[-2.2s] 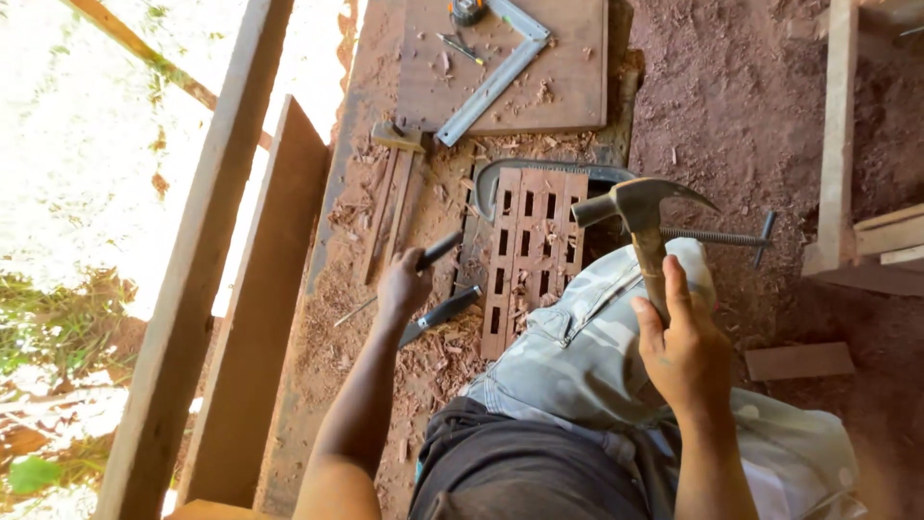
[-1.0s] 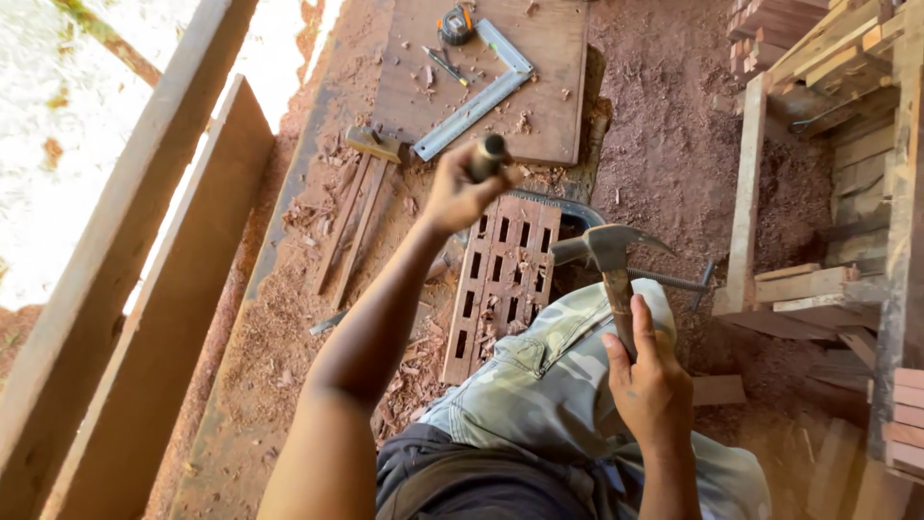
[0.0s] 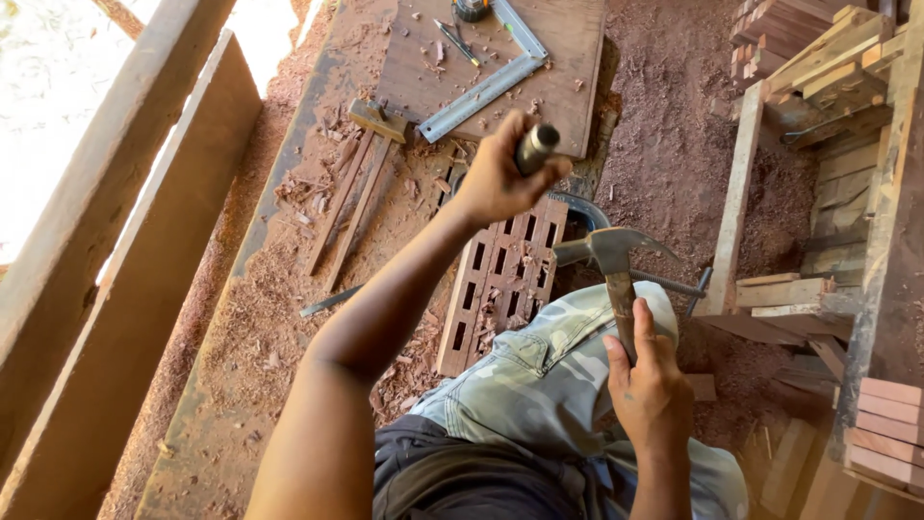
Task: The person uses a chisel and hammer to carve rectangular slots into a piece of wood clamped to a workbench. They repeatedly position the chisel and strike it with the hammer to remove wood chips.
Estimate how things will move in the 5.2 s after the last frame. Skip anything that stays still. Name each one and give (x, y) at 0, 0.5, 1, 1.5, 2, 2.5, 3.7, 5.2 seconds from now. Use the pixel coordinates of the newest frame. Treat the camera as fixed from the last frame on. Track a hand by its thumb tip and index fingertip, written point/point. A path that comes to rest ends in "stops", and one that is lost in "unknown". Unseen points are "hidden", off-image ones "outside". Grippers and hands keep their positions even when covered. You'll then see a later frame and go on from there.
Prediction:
claw hammer: (622, 298) (621, 297) (620, 300) (622, 298) (628, 298) (634, 299) (630, 299) (578, 273)
black-handled wide chisel: (528, 156) (544, 192) (542, 174) (533, 191) (535, 177) (535, 170) (542, 171) (510, 233)
left hand: (567, 171)/(550, 142) (562, 215)/(557, 210) (559, 198)/(551, 192) (549, 212)/(543, 209) (551, 202)/(543, 197) (551, 194)/(543, 189) (556, 193)/(553, 190) (545, 239)/(540, 231)
right hand: (609, 341)/(641, 303) (611, 342)/(643, 302) (609, 343)/(640, 303) (611, 343)/(644, 303) (615, 345)/(651, 304) (619, 344)/(657, 306) (619, 342)/(656, 302) (577, 320)/(597, 273)

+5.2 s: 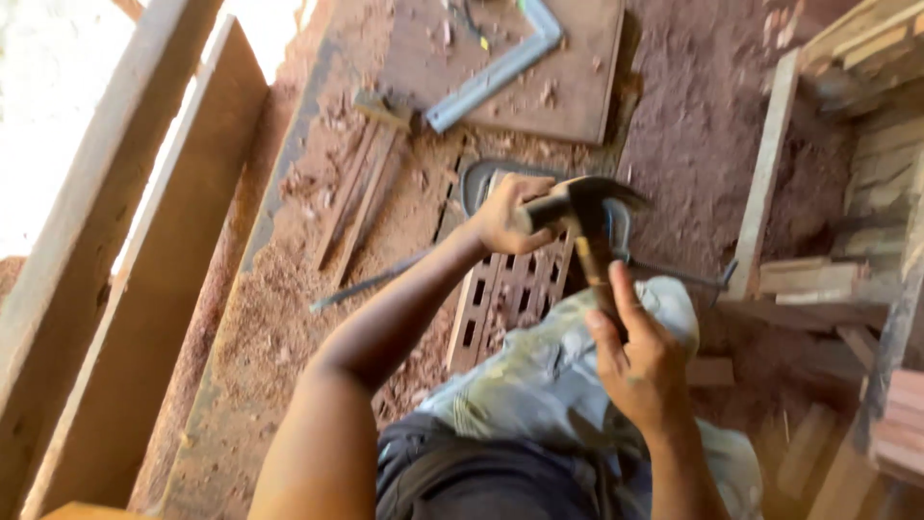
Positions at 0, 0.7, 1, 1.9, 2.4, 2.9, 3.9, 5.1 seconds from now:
claw hammer: (596, 264) (644, 277) (643, 277) (645, 277) (687, 242) (705, 219) (657, 288) (661, 288)
black-handled wide chisel: (523, 220) (556, 163) (554, 167) (549, 169) (546, 173) (536, 178) (498, 131) (503, 151)
left hand: (560, 226)/(555, 218) (577, 184)/(571, 182) (574, 187)/(566, 182) (569, 189)/(560, 186) (568, 196)/(559, 186) (554, 196)/(552, 184) (544, 134)/(519, 136) (544, 167)/(529, 162)
right hand: (594, 313)/(617, 264) (624, 320)/(658, 279) (624, 320)/(658, 279) (626, 320)/(662, 280) (650, 296)/(682, 247) (638, 289)/(670, 245) (634, 337)/(672, 289) (634, 334)/(672, 293)

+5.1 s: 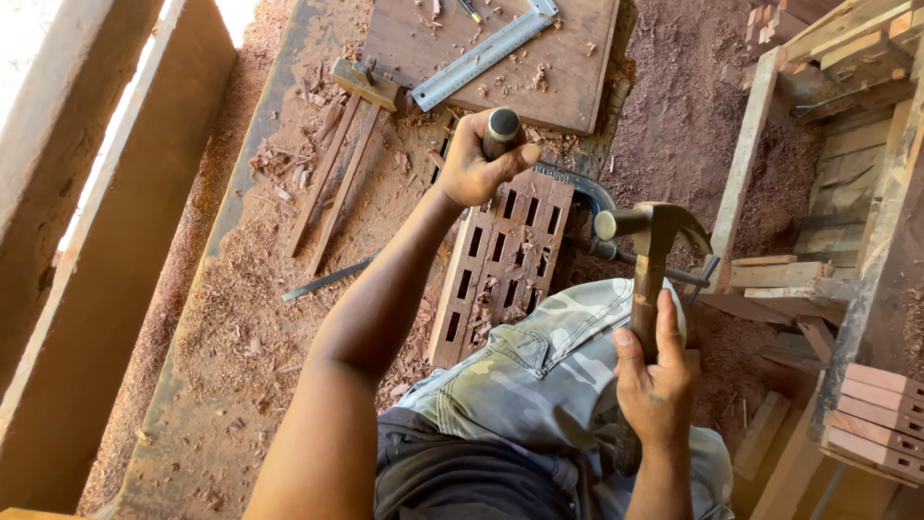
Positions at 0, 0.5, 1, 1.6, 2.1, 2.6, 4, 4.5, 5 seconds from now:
claw hammer: (648, 287) (649, 288) (649, 289) (647, 289) (640, 292) (639, 293) (583, 214) (671, 301) (676, 307)
black-handled wide chisel: (495, 142) (495, 136) (497, 146) (495, 163) (498, 164) (495, 164) (502, 169) (482, 129) (495, 131)
left hand: (537, 160)/(521, 154) (537, 153)/(517, 152) (540, 162)/(519, 159) (534, 178)/(510, 177) (536, 183)/(513, 179) (535, 183)/(512, 180) (547, 188)/(544, 178) (527, 139)/(506, 144) (538, 136)/(518, 141)
right hand: (620, 332)/(659, 293) (621, 337)/(660, 294) (620, 336)/(658, 294) (621, 337)/(661, 297) (614, 338)/(653, 295) (613, 339)/(651, 297) (586, 276)/(616, 219) (652, 349)/(691, 309) (651, 350)/(693, 304)

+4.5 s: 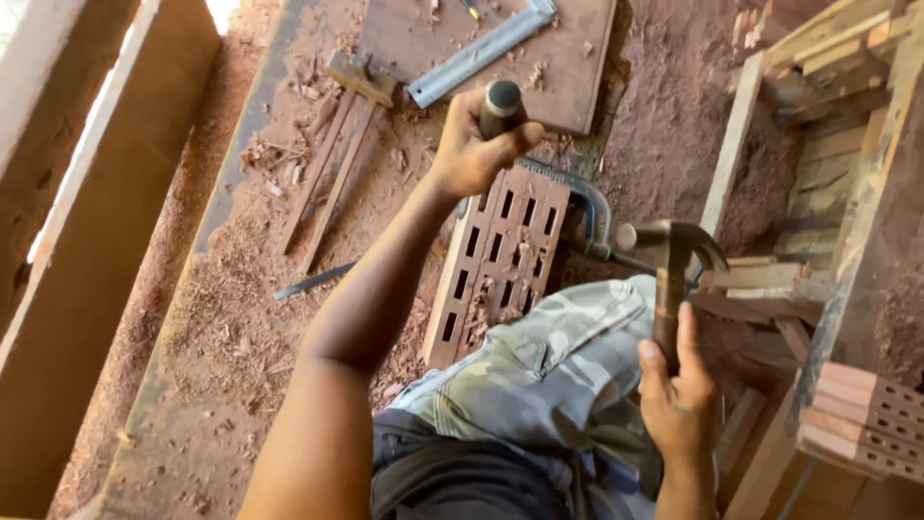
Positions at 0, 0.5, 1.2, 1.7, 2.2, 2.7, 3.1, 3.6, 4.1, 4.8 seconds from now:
claw hammer: (668, 303) (673, 310) (675, 296) (604, 206) (626, 192) (614, 257) (660, 292) (662, 293) (683, 284) (808, 229)
black-handled wide chisel: (495, 124) (506, 127) (514, 139) (505, 153) (510, 146) (476, 144) (514, 118) (524, 118) (528, 143) (520, 188)
left hand: (540, 137)/(518, 141) (550, 134)/(528, 139) (554, 151)/(529, 153) (552, 163)/(538, 160) (557, 162)/(542, 158) (514, 150)/(499, 155) (553, 128)/(534, 133) (560, 129)/(540, 133) (563, 158)/(545, 154) (547, 204)/(527, 197)
right hand: (650, 350)/(687, 312) (648, 350)/(690, 306) (653, 341)/(691, 293) (612, 257)/(636, 193) (633, 262)/(670, 193) (613, 314)/(634, 262) (644, 341)/(675, 300) (645, 338)/(678, 296) (668, 333)/(708, 287) (755, 315)/(872, 268)

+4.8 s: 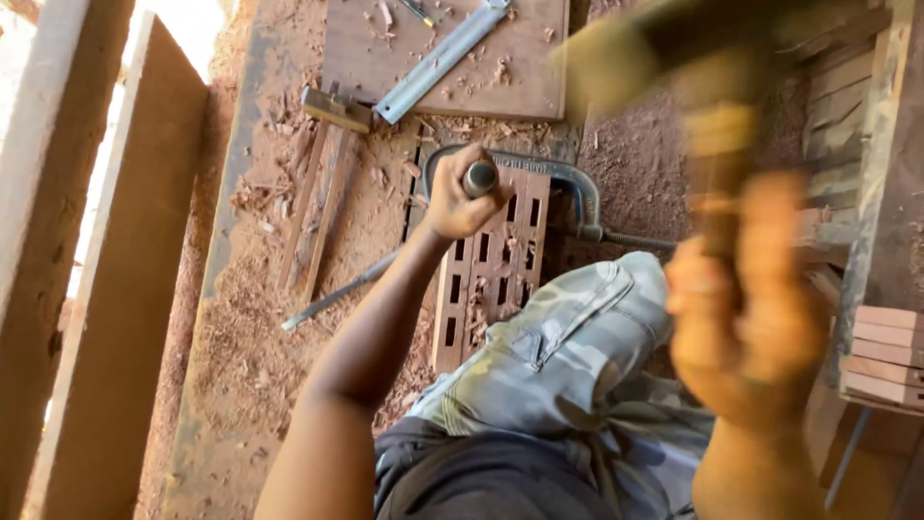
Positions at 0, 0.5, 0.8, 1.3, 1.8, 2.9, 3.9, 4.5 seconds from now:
claw hammer: (719, 166) (580, 278) (629, 267) (640, 273) (526, 224) (601, 265) (591, 270) (586, 267)
black-handled wide chisel: (476, 182) (418, 217) (443, 148) (483, 169) (454, 175) (357, 321) (402, 297) (402, 297)
wooden-handled narrow chisel: (361, 279) (361, 279) (361, 279) (361, 279) (361, 279) (361, 279) (416, 151) (433, 135)
left hand: (506, 192)/(484, 189) (456, 212)/(452, 194) (480, 170)/(470, 161) (518, 169)/(497, 172) (505, 176)/(491, 175) (411, 290)/(400, 272) (453, 139)/(434, 105) (478, 119)/(458, 120)
right hand: (695, 262)/(776, 193) (584, 316)/(600, 262) (596, 326)/(618, 273) (631, 319)/(665, 266) (536, 279)/(544, 221) (604, 321)/(622, 272) (591, 322)/(612, 273) (589, 320)/(610, 272)

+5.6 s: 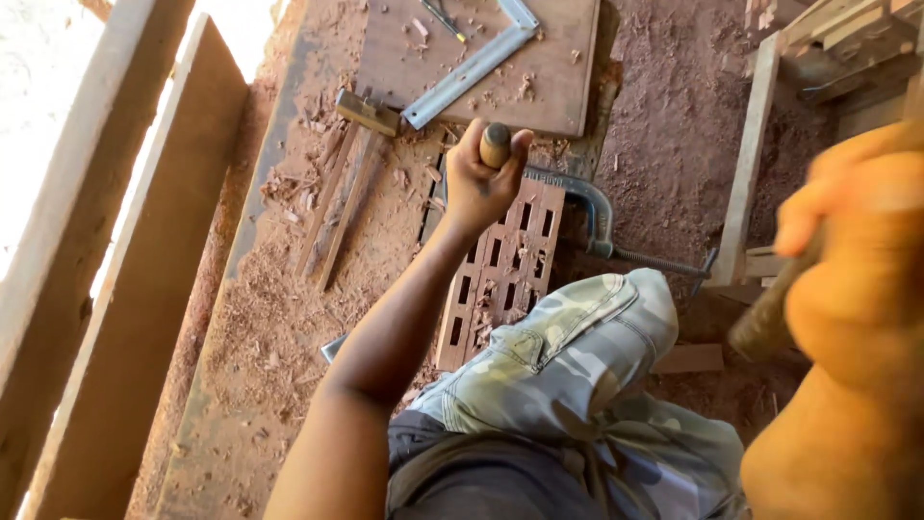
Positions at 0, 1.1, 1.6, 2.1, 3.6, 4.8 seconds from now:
claw hammer: (808, 260) (657, 277) (671, 282) (671, 289) (663, 293) (591, 208)
wooden-handled narrow chisel: (492, 156) (496, 134) (474, 291) (430, 132) (486, 161) (502, 170)
left hand: (532, 142)/(506, 161) (536, 60)/(523, 77) (490, 333)/(488, 328) (425, 88)/(393, 62) (510, 148)/(487, 166) (536, 167)/(527, 171)
right hand: (851, 180)/(849, 118) (647, 329)/(671, 280) (655, 324)/(680, 281) (654, 327)/(684, 285) (643, 340)/(677, 297) (599, 272)/(631, 209)

